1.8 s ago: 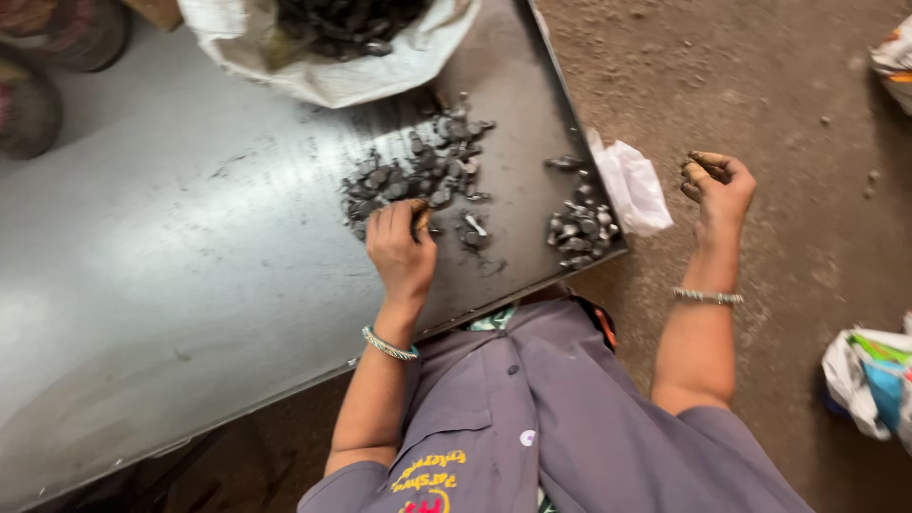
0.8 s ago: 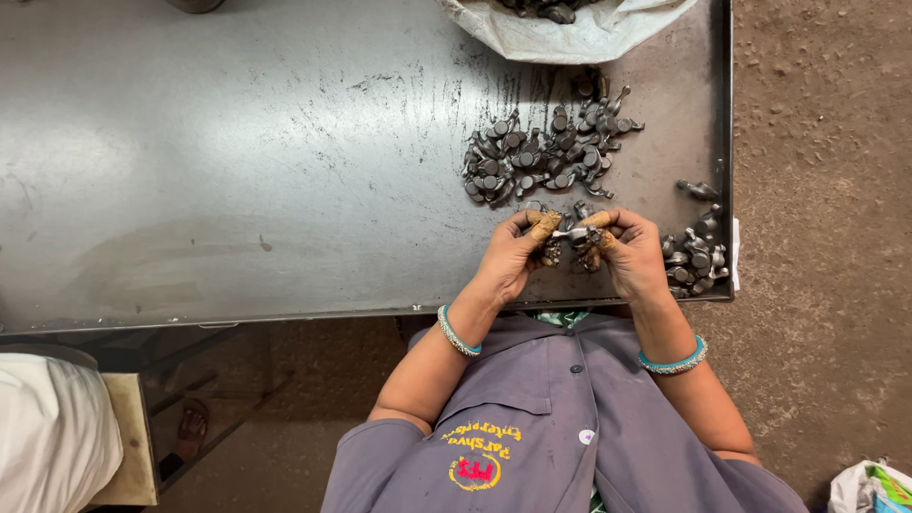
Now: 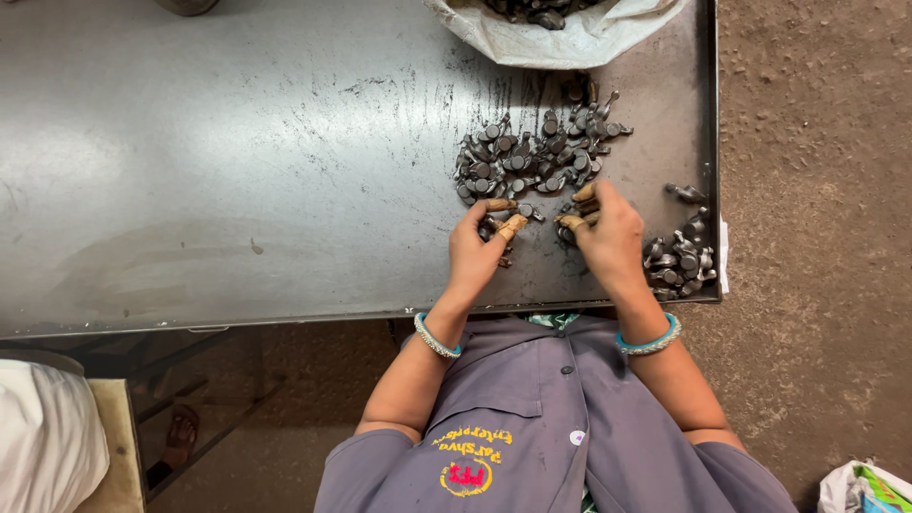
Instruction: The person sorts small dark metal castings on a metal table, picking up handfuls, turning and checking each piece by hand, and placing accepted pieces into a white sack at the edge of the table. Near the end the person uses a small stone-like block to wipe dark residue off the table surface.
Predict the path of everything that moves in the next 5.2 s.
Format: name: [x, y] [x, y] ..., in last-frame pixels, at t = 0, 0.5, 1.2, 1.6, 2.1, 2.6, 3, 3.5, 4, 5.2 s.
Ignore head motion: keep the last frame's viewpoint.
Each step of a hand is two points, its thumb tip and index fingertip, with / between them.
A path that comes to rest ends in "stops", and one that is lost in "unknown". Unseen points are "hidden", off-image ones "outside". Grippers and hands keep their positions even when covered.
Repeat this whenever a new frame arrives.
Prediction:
handful of dark metal castings: [490, 228] [510, 227] [507, 247] [525, 245] [509, 250] [516, 250] [532, 260] [528, 251] [518, 254] [520, 251]
small dark metal casting: [584, 211] [606, 221] hidden hidden hidden hidden hidden hidden hidden hidden
small dark metal casting: hidden [566, 234] [574, 226] [612, 230] hidden hidden hidden hidden hidden hidden
small dark metal casting: [527, 212] [527, 212] [527, 212] [527, 212] [556, 230] [569, 224] [574, 229] hidden hidden hidden
left hand: [516, 224]/[506, 208] [533, 221]/[529, 206] [521, 218]/[524, 203] [548, 237]/[554, 216] [508, 207]/[528, 217] [547, 250]/[542, 237] [555, 241]/[550, 243] [522, 210]/[539, 229] [523, 219]/[533, 224] [518, 211]/[542, 221]
right hand: [570, 221]/[584, 201] [619, 212]/[606, 206] [561, 241]/[578, 221] [627, 223]/[606, 218] [562, 227]/[565, 205] [591, 221]/[600, 204] [596, 228]/[591, 208] [562, 224]/[568, 204] [587, 179]/[605, 156] [619, 196]/[608, 163]

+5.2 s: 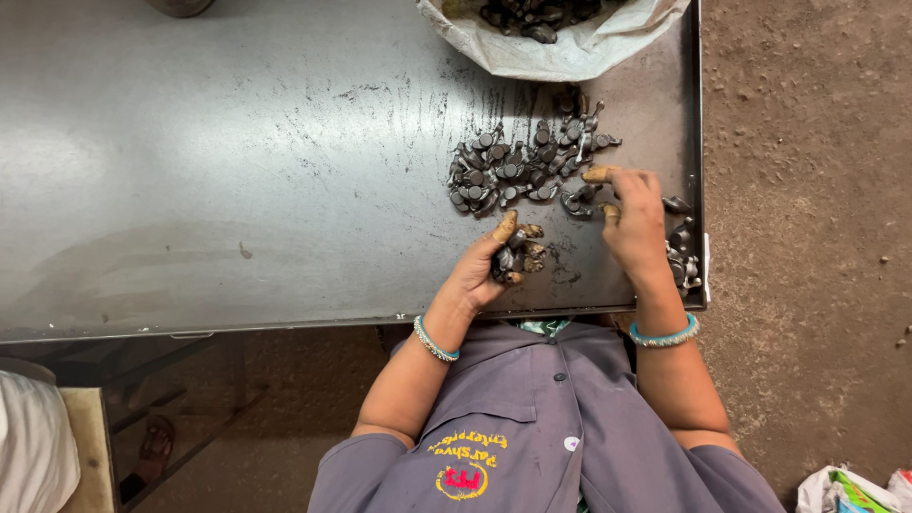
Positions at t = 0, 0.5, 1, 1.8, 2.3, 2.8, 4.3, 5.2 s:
small dark metal casting: [581, 201] [580, 217] [567, 233] hidden hidden hidden hidden hidden
small dark metal casting: hidden [568, 206] [568, 206] [583, 225] [559, 250] hidden hidden hidden
left hand: [509, 218]/[532, 229] [506, 221]/[528, 230] [517, 226]/[534, 225] [499, 221]/[525, 223] [535, 241]/[543, 232] outside [524, 237]/[511, 207] [516, 229]/[516, 219]
right hand: [607, 206]/[597, 173] [589, 226]/[607, 203] [588, 234]/[573, 220] [587, 230]/[596, 210] [557, 252]/[554, 232] [533, 223]/[550, 184] [588, 247]/[588, 230] [590, 236]/[603, 212]

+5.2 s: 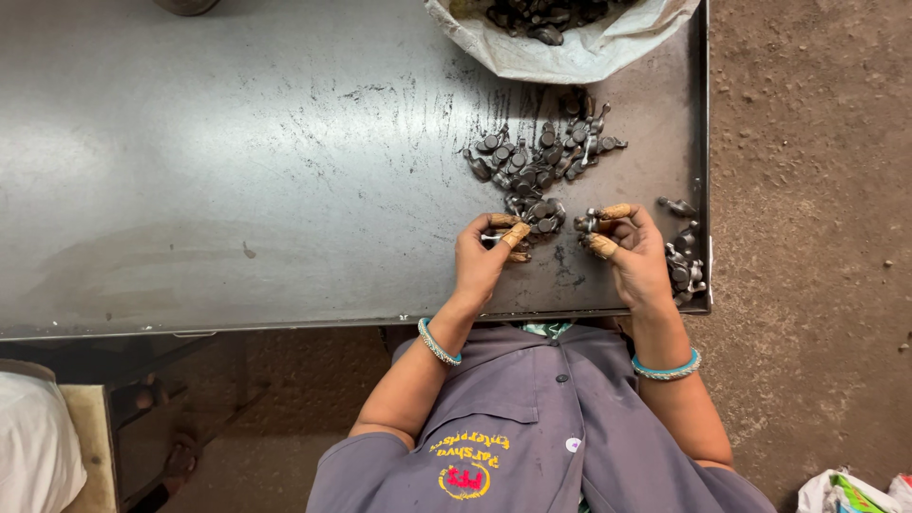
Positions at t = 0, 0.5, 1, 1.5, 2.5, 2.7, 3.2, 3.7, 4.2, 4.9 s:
handful of dark metal castings: [497, 237] [529, 254] [492, 255] [505, 257] [498, 262] [502, 263] [503, 262] [519, 261] [501, 254] [530, 262]
small dark metal casting: [587, 224] [546, 251] hidden hidden hidden hidden hidden hidden hidden hidden
small dark metal casting: hidden hidden [563, 218] [583, 231] [595, 258] [595, 259] [607, 244] hidden hidden hidden
small dark metal casting: hidden hidden hidden hidden hidden hidden [579, 228] [577, 233] [574, 239] [542, 252]
left hand: [520, 231]/[520, 221] [518, 227]/[537, 238] [489, 215]/[510, 214] [507, 217]/[526, 218] [499, 224]/[517, 221] [504, 223]/[521, 221] [506, 222]/[523, 228] [510, 221]/[537, 232] [515, 236]/[519, 224] [515, 226]/[542, 234]
right hand: [594, 238]/[607, 214] [573, 255]/[566, 232] [553, 229]/[560, 201] [609, 228]/[621, 205] [586, 279]/[596, 237] [583, 272]/[594, 242] [626, 239]/[604, 234] [562, 254]/[559, 228] [574, 246]/[585, 228] [586, 247]/[575, 231]

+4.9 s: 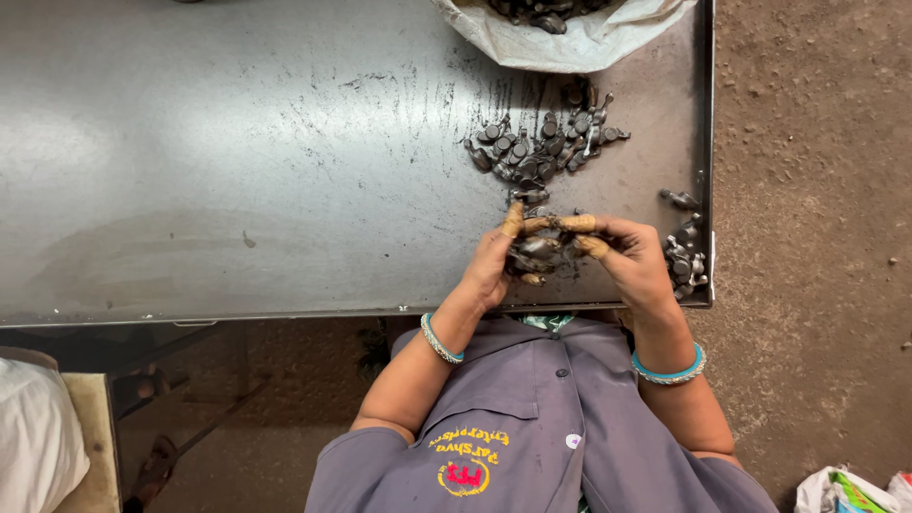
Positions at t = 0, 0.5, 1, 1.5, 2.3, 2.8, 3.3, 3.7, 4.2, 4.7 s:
handful of dark metal castings: [530, 255] [505, 256] [520, 259] [508, 260] [503, 262] [492, 252] [502, 254] [524, 250] hidden hidden
small dark metal casting: hidden [587, 236] [620, 225] hidden hidden hidden hidden hidden hidden hidden
small dark metal casting: [546, 215] [546, 215] [546, 215] [546, 215] [535, 237] hidden hidden hidden hidden hidden
small dark metal casting: hidden hidden hidden hidden hidden [549, 212] [562, 226] [553, 234] hidden hidden
left hand: [516, 219]/[543, 227] [513, 228]/[525, 213] [528, 231]/[543, 216] [507, 217]/[535, 227] [504, 220]/[529, 223] [484, 214]/[512, 212] [508, 225]/[523, 221] [534, 212]/[546, 206] outside [487, 209]/[488, 118]
right hand: [587, 240]/[577, 224] [587, 250]/[588, 222] [638, 217]/[615, 212] [574, 229]/[570, 199] [561, 233]/[553, 215] [562, 220]/[548, 198] [576, 233]/[569, 212] [562, 235]/[568, 210] [524, 259]/[511, 234] [574, 242]/[574, 222]

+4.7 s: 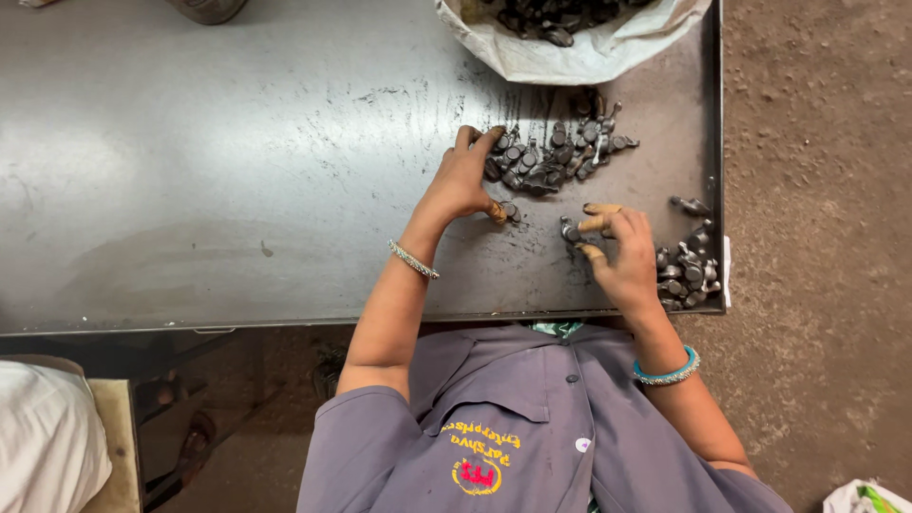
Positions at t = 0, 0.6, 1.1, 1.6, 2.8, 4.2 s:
handful of dark metal castings: hidden hidden hidden [495, 236] [510, 244] [518, 254]
small dark metal casting: [571, 232] [598, 229] [591, 225] hidden hidden hidden
small dark metal casting: hidden hidden hidden [565, 232] [601, 231] hidden
left hand: [498, 216]/[498, 128] [526, 233]/[509, 166] [539, 240]/[521, 201] [521, 228]/[519, 216] [531, 236]/[536, 227] [537, 262]/[529, 248]
right hand: [585, 249]/[585, 229] [614, 225]/[605, 216] [607, 224]/[597, 213] [574, 248]/[564, 224] [613, 228]/[595, 221] [566, 268]/[577, 248]

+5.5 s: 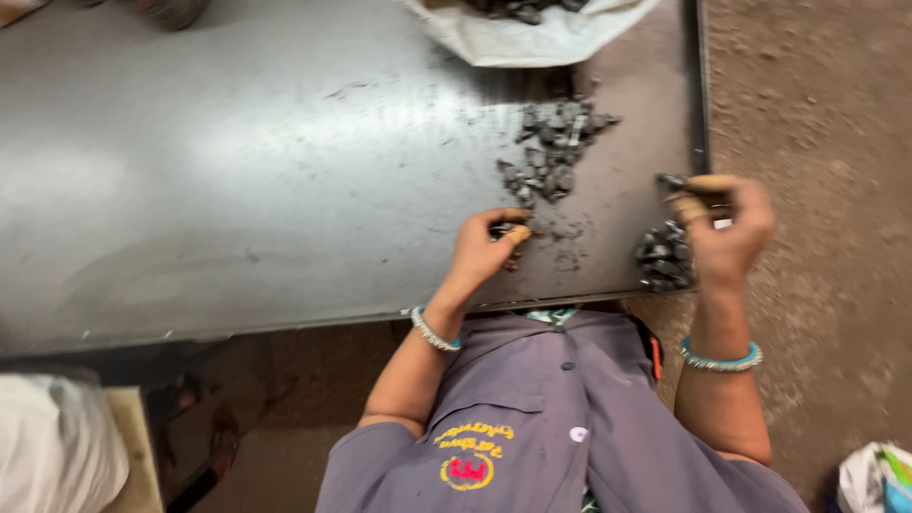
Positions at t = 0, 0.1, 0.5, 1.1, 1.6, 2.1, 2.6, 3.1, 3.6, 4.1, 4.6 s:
handful of dark metal castings: [502, 231] [503, 237] [497, 236] [519, 237] [513, 214] [511, 225] [498, 212] [486, 232] [498, 238] [488, 234] [528, 238]
small dark metal casting: hidden [538, 224] [554, 216] hidden hidden hidden hidden hidden hidden hidden hidden
small dark metal casting: hidden hidden hidden hidden [549, 214] [563, 227] [703, 219] [822, 254] hidden hidden hidden
small dark metal casting: hidden hidden hidden hidden hidden [521, 211] [521, 211] [521, 211] [521, 211] [544, 220] [544, 233]
left hand: [525, 229]/[524, 214] [522, 228]/[524, 214] [504, 221]/[513, 213] [514, 206]/[536, 210] [531, 194]/[521, 154] [531, 225]/[514, 195] [525, 219]/[511, 185] [514, 236]/[498, 201] [525, 240]/[515, 226] [508, 223]/[508, 218] [522, 208]/[542, 212]
right hand: [679, 196]/[696, 184] [583, 236]/[590, 204] [564, 226]/[568, 203] [562, 214]/[557, 189] [553, 225]/[549, 201] [570, 238]/[579, 208] [669, 209]/[695, 202] [824, 225]/[845, 228] [592, 224]/[612, 204] [550, 230]/[560, 203] [573, 231]/[569, 211]

